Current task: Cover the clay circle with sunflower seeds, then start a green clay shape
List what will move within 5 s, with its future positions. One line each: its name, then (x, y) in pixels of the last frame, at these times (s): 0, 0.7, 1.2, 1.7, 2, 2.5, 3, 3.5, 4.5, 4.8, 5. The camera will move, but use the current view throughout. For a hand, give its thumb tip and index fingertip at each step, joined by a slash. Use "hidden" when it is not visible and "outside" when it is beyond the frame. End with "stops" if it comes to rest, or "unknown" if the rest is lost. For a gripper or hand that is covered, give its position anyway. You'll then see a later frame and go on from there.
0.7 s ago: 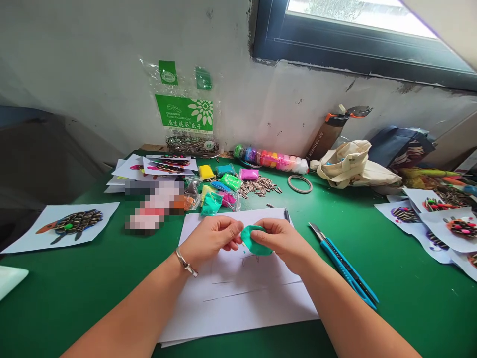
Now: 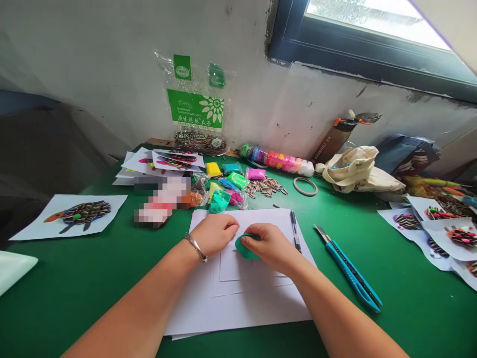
green clay piece: (247, 247) (249, 245) (254, 243) stops
left hand: (236, 227)/(237, 240) (238, 239)/(243, 239) stops
right hand: (246, 240)/(251, 248) (248, 240)/(246, 241) (266, 237)/(260, 225) (269, 234)/(262, 227) (271, 235)/(262, 227) (286, 235)/(272, 229) (285, 250)/(270, 249) (287, 253)/(272, 253) (286, 255)/(272, 260) stops

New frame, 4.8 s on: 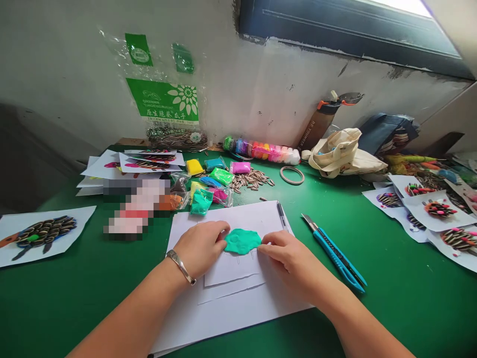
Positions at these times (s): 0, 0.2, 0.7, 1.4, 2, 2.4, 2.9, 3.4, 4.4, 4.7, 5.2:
right hand: (271, 252)/(256, 258) (272, 252)/(256, 258) (271, 255)/(254, 259) (273, 252)/(258, 257) (275, 252)/(261, 257) (270, 254)/(252, 252) (270, 256)/(253, 258) (269, 253)/(255, 258) (261, 265)/(239, 254) (257, 265)/(238, 256) (257, 265)/(235, 254)

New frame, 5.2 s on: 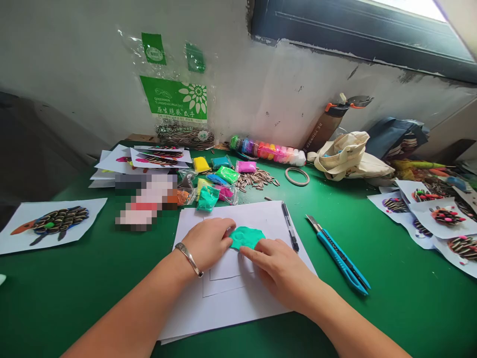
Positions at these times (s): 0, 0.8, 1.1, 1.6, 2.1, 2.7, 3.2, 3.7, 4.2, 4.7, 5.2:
left hand: (228, 238)/(234, 235) (227, 238)/(233, 236) (224, 237)/(232, 237) (224, 236)/(233, 237) (226, 235)/(233, 236) (238, 246)/(231, 240) (245, 245)/(233, 236) stops
right hand: (261, 262)/(240, 250) (247, 265)/(234, 247) (245, 266)/(234, 252) (244, 267)/(233, 251) (252, 264)/(239, 246) (263, 266)/(246, 260) (267, 266)/(251, 261) (268, 266)/(251, 258) (269, 262)/(253, 258) (268, 258)/(253, 258) (270, 262)/(252, 252)

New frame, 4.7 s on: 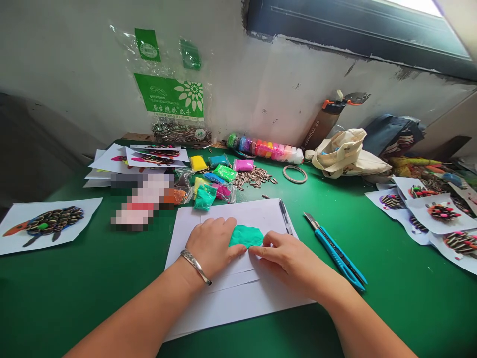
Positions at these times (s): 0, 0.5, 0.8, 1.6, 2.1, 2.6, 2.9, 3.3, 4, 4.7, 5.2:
left hand: (242, 245)/(231, 237) (243, 244)/(230, 237) (242, 244)/(231, 236) (243, 244)/(231, 236) (242, 245)/(231, 236) (237, 237)/(230, 234) (238, 239)/(231, 234) (237, 237)/(231, 234) (230, 232)/(232, 232) (227, 232)/(232, 231) (227, 226)/(233, 230)
right hand: (265, 256)/(251, 256) (267, 260)/(249, 250) (267, 255)/(250, 253) (266, 255)/(252, 250) (267, 255)/(251, 253) (262, 262)/(246, 256) (260, 260)/(244, 257) (263, 259)/(246, 255) (259, 259)/(245, 249) (249, 264)/(239, 255) (252, 265)/(238, 254)

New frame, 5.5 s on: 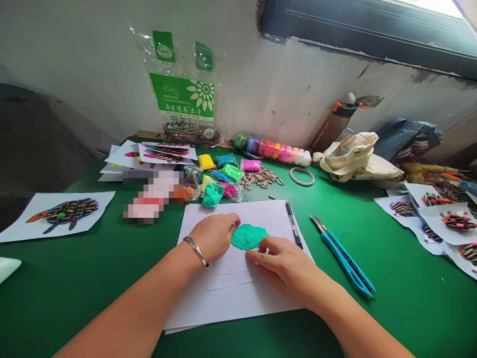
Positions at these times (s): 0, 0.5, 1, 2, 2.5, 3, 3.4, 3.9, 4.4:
left hand: (234, 223)/(239, 228) (234, 223)/(239, 228) (233, 223)/(239, 227) (233, 229)/(244, 227) (229, 233)/(246, 223) stops
right hand: (261, 263)/(247, 258) (261, 259)/(247, 255) (256, 263)/(242, 250) (248, 247)/(248, 225) (253, 243)/(251, 221) (258, 243)/(255, 221) (256, 244)/(254, 225) (255, 242)/(252, 225) (264, 238)/(262, 226)

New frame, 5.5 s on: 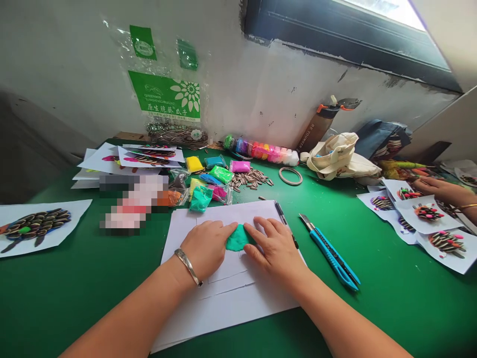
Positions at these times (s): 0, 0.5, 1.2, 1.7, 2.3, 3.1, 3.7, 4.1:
left hand: (225, 236)/(238, 225) (221, 228)/(231, 224) (216, 227)/(226, 230) (215, 226)/(225, 231) (215, 228)/(226, 231) (216, 228)/(227, 229) (218, 226)/(227, 228) (236, 235)/(240, 223)
right hand: (249, 244)/(245, 226) (242, 242)/(238, 225) (231, 246)/(226, 231) (228, 250)/(222, 235) (231, 251)/(226, 229) (240, 242)/(235, 220) (246, 240)/(240, 218) (254, 243)/(247, 221)

